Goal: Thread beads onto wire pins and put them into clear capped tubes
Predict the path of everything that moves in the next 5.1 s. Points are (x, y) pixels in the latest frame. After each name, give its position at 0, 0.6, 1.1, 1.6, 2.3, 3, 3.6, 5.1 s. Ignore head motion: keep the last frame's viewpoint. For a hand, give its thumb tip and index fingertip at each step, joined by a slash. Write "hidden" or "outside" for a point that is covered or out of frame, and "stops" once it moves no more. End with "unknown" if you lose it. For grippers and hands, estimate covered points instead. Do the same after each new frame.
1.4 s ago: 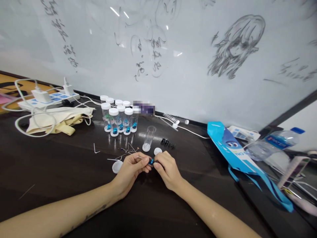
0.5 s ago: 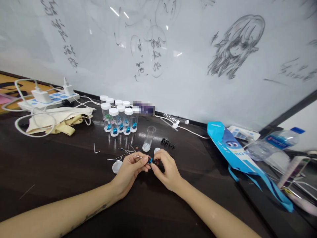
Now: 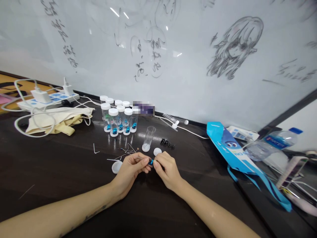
right hand: (154, 161)/(158, 170) (153, 164)/(154, 166) (153, 163)/(155, 167) (153, 162)/(155, 167) (152, 163)/(154, 164) (152, 164)/(154, 164) (152, 164)/(154, 163) (154, 162)/(155, 166)

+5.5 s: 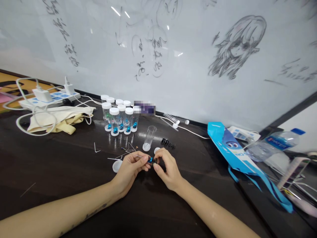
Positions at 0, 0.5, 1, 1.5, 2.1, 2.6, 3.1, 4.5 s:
right hand: (154, 163)/(155, 163) (155, 162)/(155, 164) (154, 162)/(154, 164) (157, 156)/(158, 166) (153, 163)/(154, 161) (155, 162)/(155, 165) (154, 163)/(153, 162) (156, 160)/(156, 166)

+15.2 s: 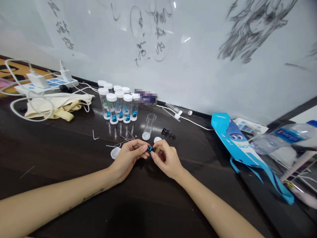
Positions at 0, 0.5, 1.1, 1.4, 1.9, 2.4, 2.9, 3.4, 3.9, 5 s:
right hand: (152, 153)/(153, 150) (154, 150)/(155, 156) (153, 152)/(155, 157) (152, 153)/(152, 150) (153, 151)/(155, 157) (154, 151)/(154, 155) (153, 152)/(153, 154) stops

